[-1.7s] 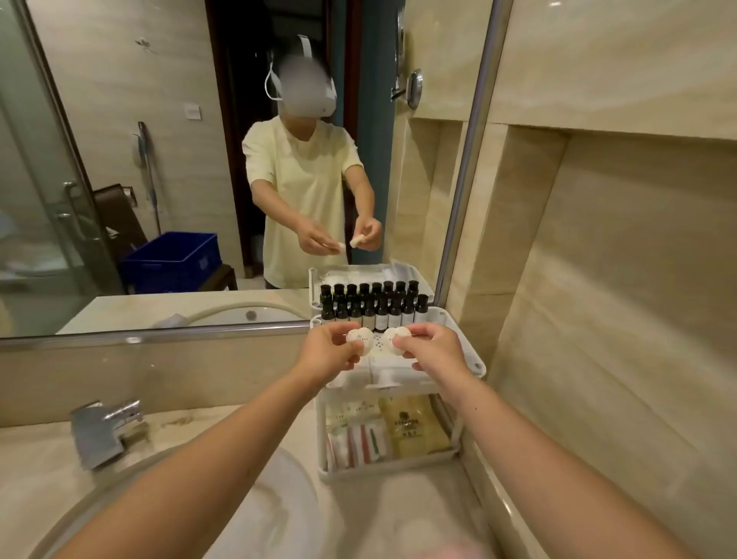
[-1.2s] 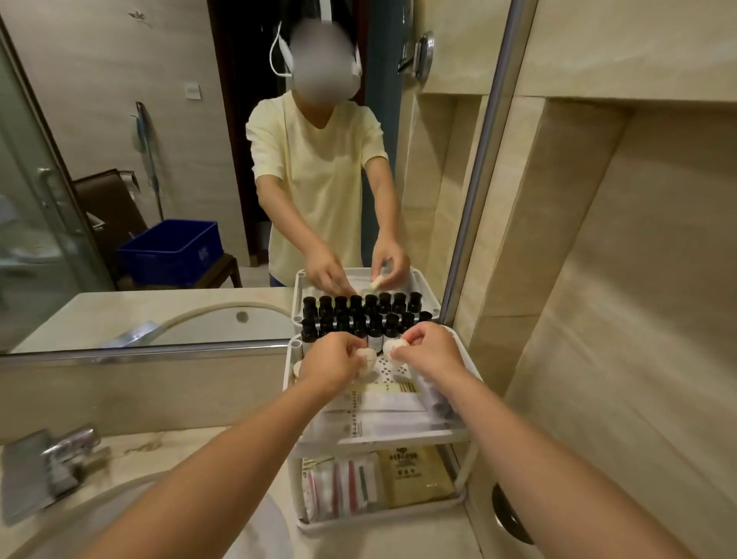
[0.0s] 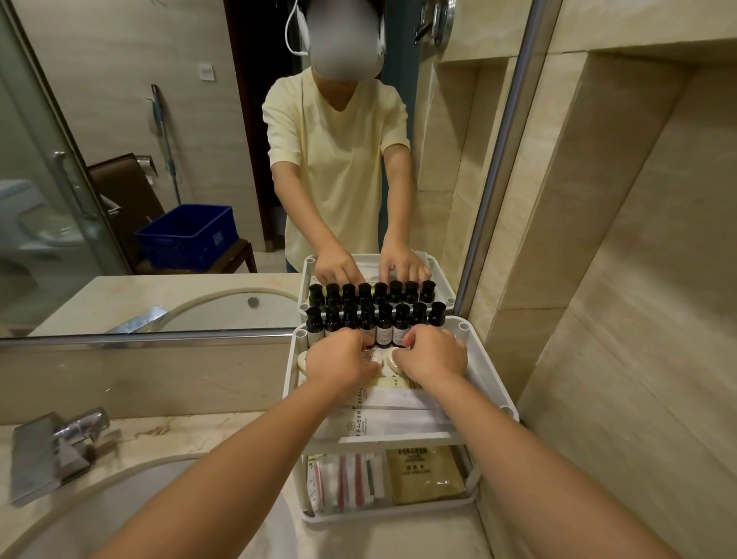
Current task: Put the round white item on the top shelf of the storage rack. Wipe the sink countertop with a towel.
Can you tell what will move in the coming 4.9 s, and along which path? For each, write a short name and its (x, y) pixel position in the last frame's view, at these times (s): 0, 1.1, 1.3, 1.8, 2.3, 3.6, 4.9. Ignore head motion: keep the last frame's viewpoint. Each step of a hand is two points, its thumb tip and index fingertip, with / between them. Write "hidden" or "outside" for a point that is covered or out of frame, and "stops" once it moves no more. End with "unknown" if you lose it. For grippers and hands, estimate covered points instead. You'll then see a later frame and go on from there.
left hand: (377, 361)/(372, 353) (368, 367)/(366, 344) (353, 383)/(355, 360) (284, 492)/(292, 445) outside outside outside
right hand: (398, 349)/(402, 339) (389, 367)/(389, 350) (383, 389)/(382, 366) (347, 499)/(349, 454) outside outside outside

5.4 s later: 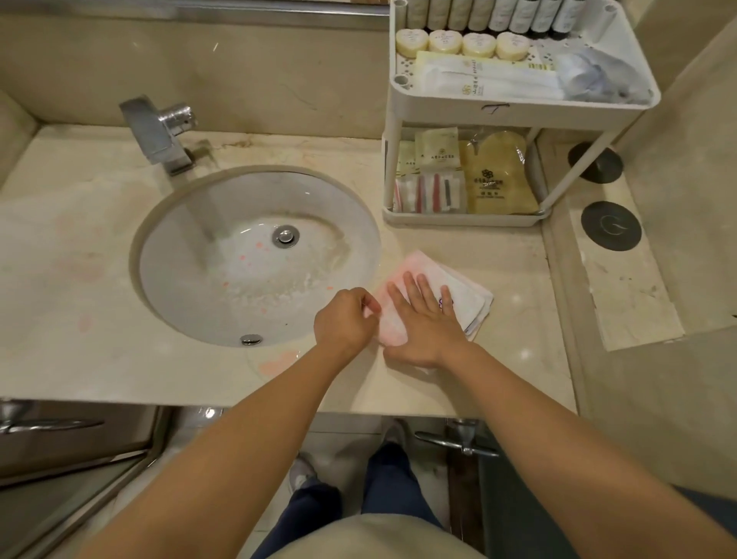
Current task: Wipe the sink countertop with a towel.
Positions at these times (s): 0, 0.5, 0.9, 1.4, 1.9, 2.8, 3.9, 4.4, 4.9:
pink and white towel: (428, 304) (390, 339) (341, 361) (280, 373) (214, 370) (119, 361) (12, 347) (3, 316) outside
left hand: (367, 318)/(377, 314) (330, 346)/(337, 346) (281, 365)/(286, 365) (218, 376)/(224, 374) (141, 378)/(150, 376) (19, 394)/(36, 384) outside outside outside
right hand: (383, 349)/(391, 281) (340, 381)/(353, 311) (292, 408)/(308, 330) (232, 418)/(247, 341) (175, 401)/(173, 345) (85, 397)/(68, 351) outside outside outside

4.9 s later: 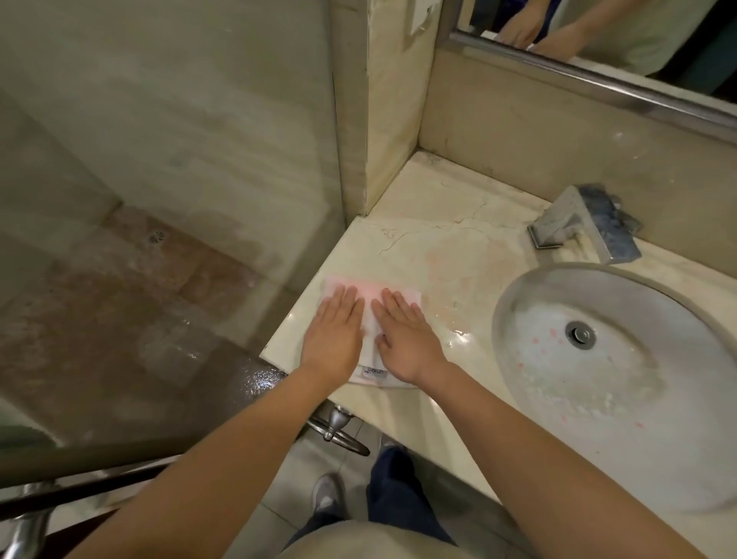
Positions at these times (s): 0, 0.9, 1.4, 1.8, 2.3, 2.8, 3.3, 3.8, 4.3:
pink and white towel: (368, 331) (381, 330) (423, 323) (449, 300) (472, 260) (481, 225) (480, 213) (478, 209) (464, 208)
left hand: (360, 323)/(359, 291) (395, 344)/(387, 293) (445, 336)/(436, 286) (476, 307)/(462, 262) (498, 259)/(482, 221) (500, 221)/(488, 186) (484, 245)/(485, 197) (460, 231)/(481, 201) (440, 224)/(464, 207)
right hand: (378, 331)/(376, 295) (414, 325)/(396, 317) (462, 318)/(443, 311) (489, 294)/(472, 283) (506, 242)/(491, 235) (510, 196)/(499, 196) (476, 246)/(494, 199) (470, 241)/(492, 194) (469, 237)/(474, 202)

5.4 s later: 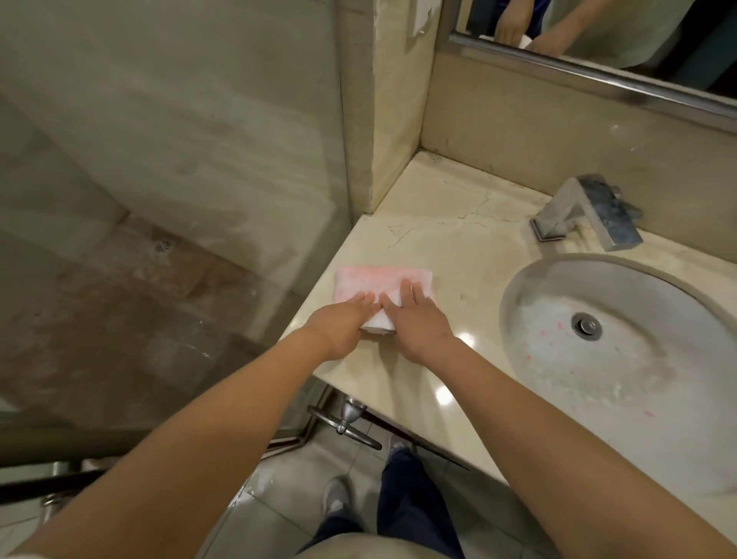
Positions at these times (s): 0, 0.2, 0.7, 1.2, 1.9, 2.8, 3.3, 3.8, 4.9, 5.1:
pink and white towel: (382, 296) (387, 324) (459, 388) (506, 416) (496, 292) (572, 329) outside outside (678, 257) (652, 247)
left hand: (361, 322)/(381, 291) (362, 350)/(388, 319) (432, 415)/(465, 384) (467, 429)/(509, 405) (475, 302)/(500, 277) (564, 329)/(578, 319) (712, 337)/outside outside (641, 263)/(677, 241) (617, 256)/(648, 229)
right hand: (396, 325)/(384, 286) (403, 354)/(389, 311) (473, 432)/(464, 379) (502, 463)/(512, 406) (501, 320)/(494, 284) (595, 348)/(564, 324) outside/(736, 333) outside (679, 287)/(678, 247) (655, 278)/(650, 239)

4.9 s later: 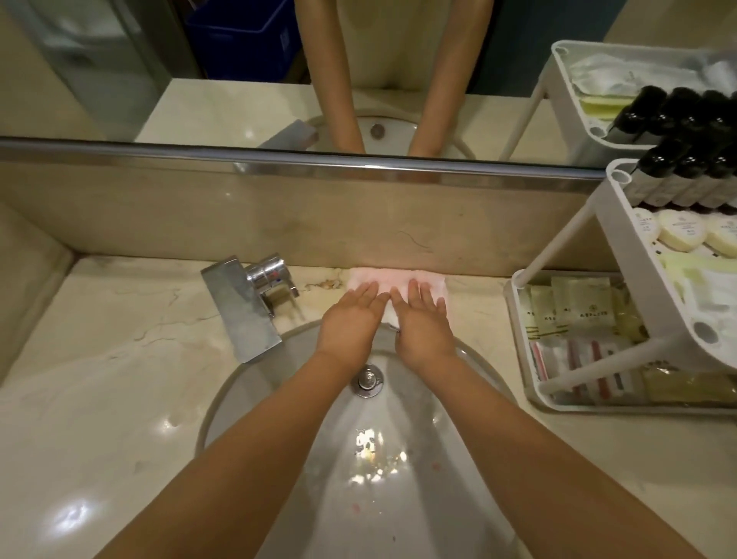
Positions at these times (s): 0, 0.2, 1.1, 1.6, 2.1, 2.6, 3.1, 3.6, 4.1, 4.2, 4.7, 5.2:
pink and white towel: (395, 294) (366, 293) (370, 294) (439, 329) (329, 440) outside outside outside outside outside outside outside
left hand: (360, 316)/(385, 278) (332, 319)/(351, 277) (344, 323)/(364, 282) (403, 358)/(430, 323) (309, 450)/(327, 410) outside/(77, 546) outside outside outside outside outside outside
right hand: (408, 326)/(396, 280) (383, 325)/(367, 280) (395, 322)/(376, 284) (461, 364)/(441, 325) (355, 462)/(337, 428) outside/(103, 543) outside outside outside outside outside outside

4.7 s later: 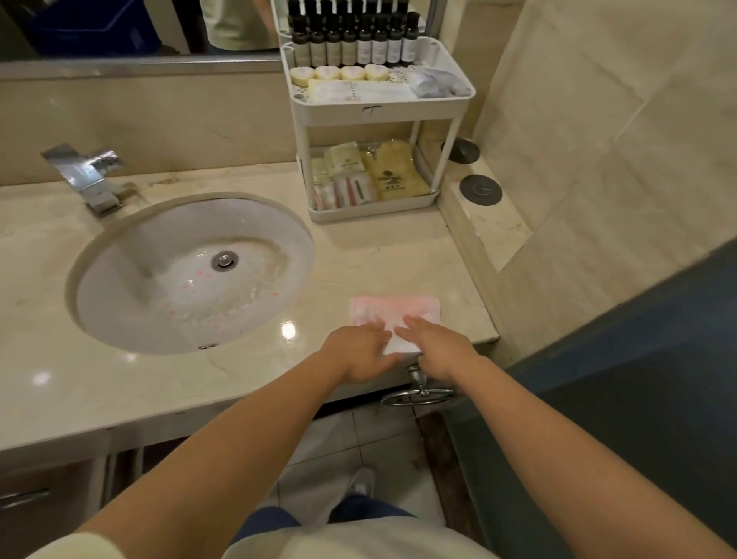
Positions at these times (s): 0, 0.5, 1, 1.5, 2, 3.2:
pink and white towel: (395, 322) (394, 331) (404, 308) (419, 261) (417, 244) (441, 299)
left hand: (398, 353)/(385, 341) (384, 335)/(388, 309) (396, 298)/(401, 273) (417, 250)/(416, 229) (418, 245)/(413, 219) (446, 322)/(438, 285)
right hand: (419, 358)/(393, 322) (404, 334)/(405, 308) (415, 308)/(418, 273) (431, 256)/(431, 226) (425, 246)/(426, 211) (462, 324)/(454, 278)

